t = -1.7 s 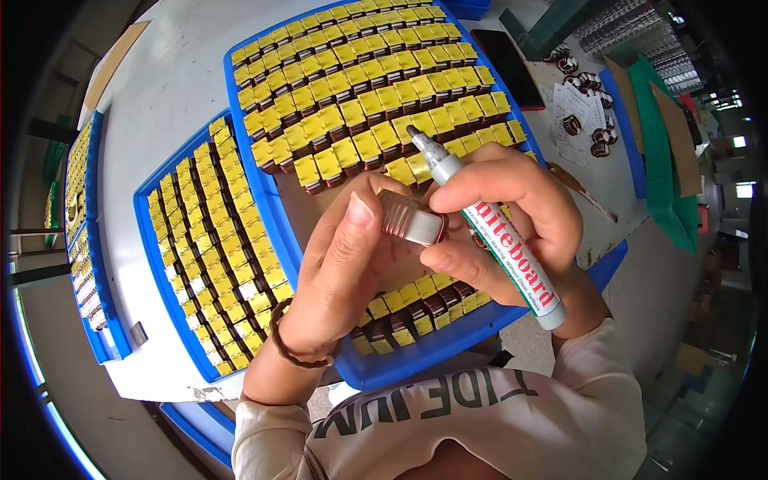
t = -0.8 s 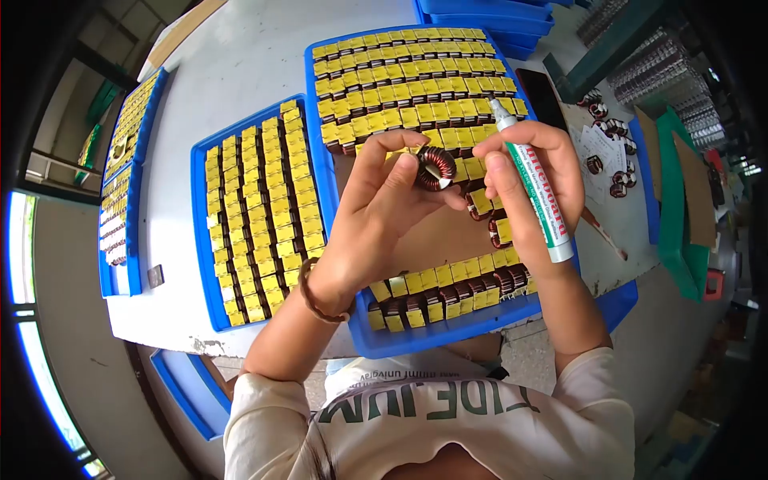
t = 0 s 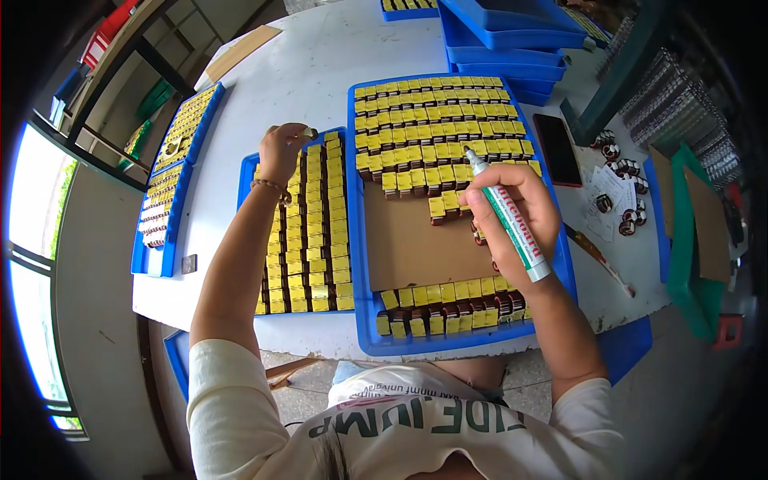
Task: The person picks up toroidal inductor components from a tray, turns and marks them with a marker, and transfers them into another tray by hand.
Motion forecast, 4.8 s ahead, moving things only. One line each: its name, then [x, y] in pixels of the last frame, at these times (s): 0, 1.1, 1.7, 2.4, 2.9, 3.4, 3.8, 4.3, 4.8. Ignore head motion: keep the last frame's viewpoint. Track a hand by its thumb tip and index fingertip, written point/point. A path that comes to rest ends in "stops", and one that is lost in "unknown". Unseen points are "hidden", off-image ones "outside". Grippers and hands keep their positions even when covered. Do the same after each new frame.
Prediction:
whiteboard marker: [508, 216] [501, 220] [502, 214] [504, 205] [490, 195] [492, 192] [487, 190] [498, 187] [496, 192]
copper toroidal inductor with yellow base: [308, 134] hidden [298, 151] stops
copper toroidal inductor with yellow base: [437, 211] [437, 211] [437, 211] [430, 203] [436, 193] [442, 189] [431, 184] [439, 183] [438, 182]
left hand: [305, 137]/[304, 130] [305, 142]/[307, 142] [392, 195]/[397, 172] [425, 213]/[427, 182] [430, 201]/[427, 174] [434, 216]/[439, 179] [431, 207]/[427, 165] [415, 191]/[430, 168] [421, 196]/[429, 167]
right hand: [473, 199]/[481, 183] [465, 207]/[473, 192] [469, 195]/[474, 183] [473, 195]/[480, 176] [444, 223]/[468, 163] [445, 226]/[474, 165] [442, 220]/[470, 162] [457, 208]/[486, 156] [453, 216]/[483, 164]

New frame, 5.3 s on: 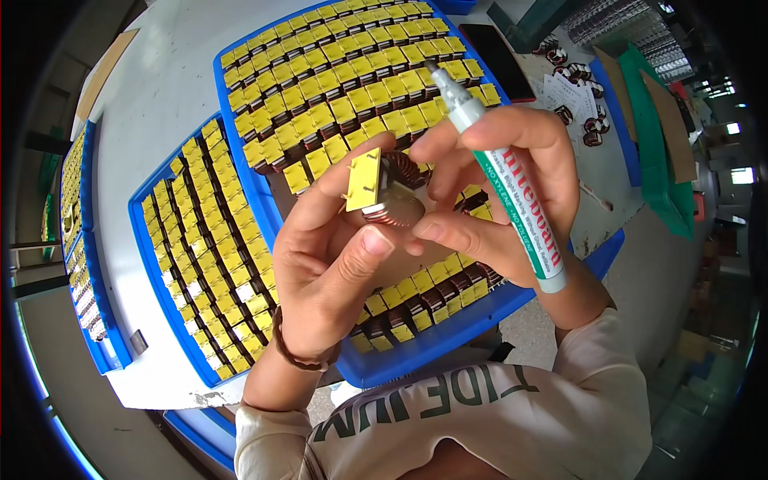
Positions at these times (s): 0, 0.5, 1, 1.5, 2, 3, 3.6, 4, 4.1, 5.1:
whiteboard marker: [503, 176] [500, 178] [498, 183] [521, 169] [527, 189] [531, 207] [530, 206] [523, 206] stops
copper toroidal inductor with yellow base: [384, 188] [390, 191] [392, 195] [304, 209] [133, 173] [154, 164] [161, 168] [161, 172] [159, 168] hidden
left hand: [391, 235]/[374, 133] [347, 213]/[375, 142] [353, 206]/[389, 154] [288, 199]/[303, 124] [139, 170]/[137, 158] [145, 168]/[145, 161] [159, 164]/[160, 166] [152, 164]/[153, 170] [149, 162]/[147, 170] [148, 163]/[148, 159]
right hand: [418, 236]/[468, 143] [426, 237]/[468, 120] [427, 226]/[456, 139] [456, 153]/[469, 118] [467, 165]/[478, 135] [464, 189]/[477, 156] [466, 191]/[479, 159] [459, 195]/[468, 163] [459, 194]/[465, 163] [453, 202]/[460, 170]

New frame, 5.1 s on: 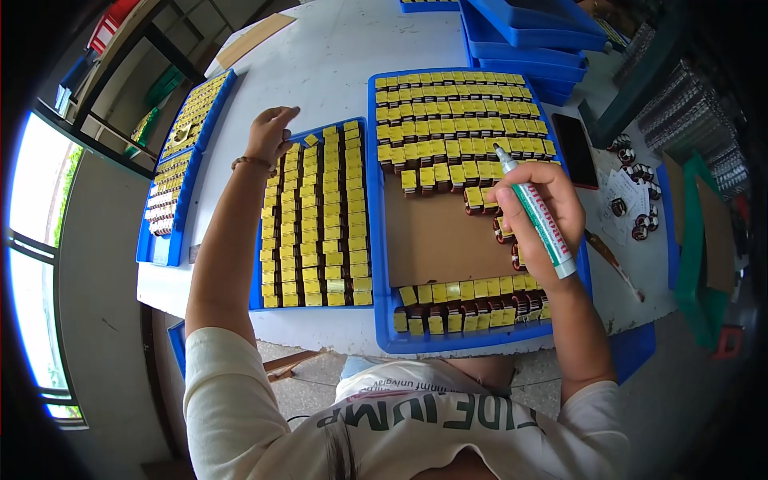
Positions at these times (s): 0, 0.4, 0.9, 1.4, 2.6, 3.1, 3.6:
copper toroidal inductor with yellow base: hidden hidden hidden [292, 129] [310, 133] [308, 132] [324, 133]
left hand: [295, 125]/[295, 123] [307, 139]/[314, 136] [309, 137]/[307, 140] [299, 118]/[300, 124] [305, 130]/[304, 131] [316, 130]/[310, 134] [302, 133]/[300, 142]

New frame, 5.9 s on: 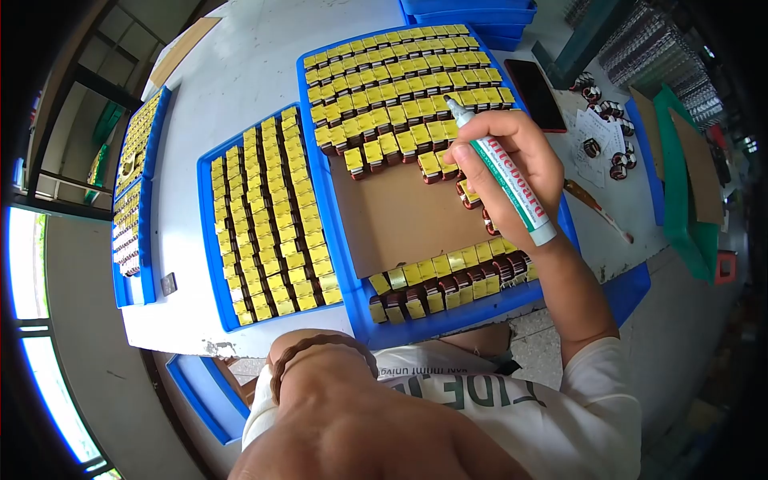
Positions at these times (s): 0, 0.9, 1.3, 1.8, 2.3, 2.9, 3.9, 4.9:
whiteboard marker: hidden [502, 176] [500, 178] [503, 168] [440, 181] [475, 152] [463, 157] [489, 152]
copper toroidal inductor with yellow base: [430, 168] [430, 168] hidden hidden hidden [423, 145] [402, 166] [403, 169]
left hand: [371, 279]/[423, 262] [322, 321]/[386, 318] [346, 308]/[411, 330] [413, 264]/[453, 301] [437, 215]/[439, 261] [375, 173]/[383, 168] [401, 200]/[397, 158] [410, 204]/[392, 158]

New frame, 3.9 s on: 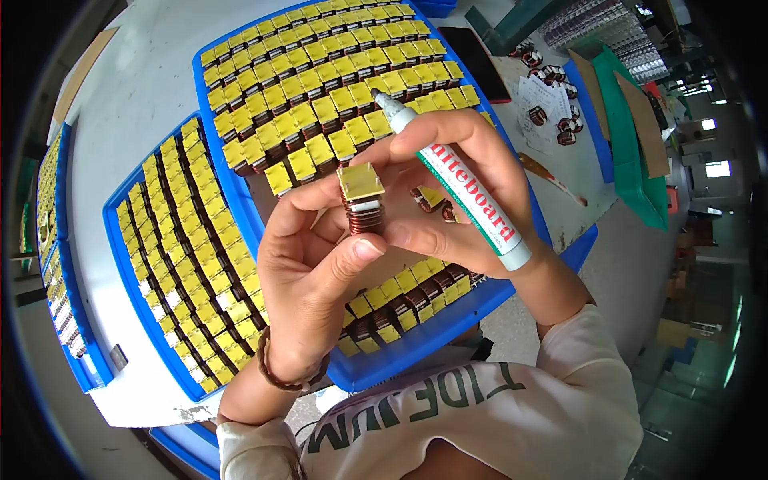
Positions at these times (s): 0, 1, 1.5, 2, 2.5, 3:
whiteboard marker: [454, 180] [492, 173] [488, 234] [485, 233] [502, 216] [479, 173]
copper toroidal inductor with yellow base: [362, 198] [362, 199] [341, 204] [347, 204] [360, 200] [366, 204]
left hand: [371, 250]/[347, 182] [381, 248]/[340, 183] [376, 250]/[322, 189] [380, 250]/[321, 190] [374, 248]/[332, 183] [335, 238]/[361, 170]
right hand: [387, 236]/[406, 144] [427, 195]/[432, 118] [452, 260]/[413, 225] [428, 246]/[406, 221] [447, 215]/[422, 191] [416, 198]/[429, 123]

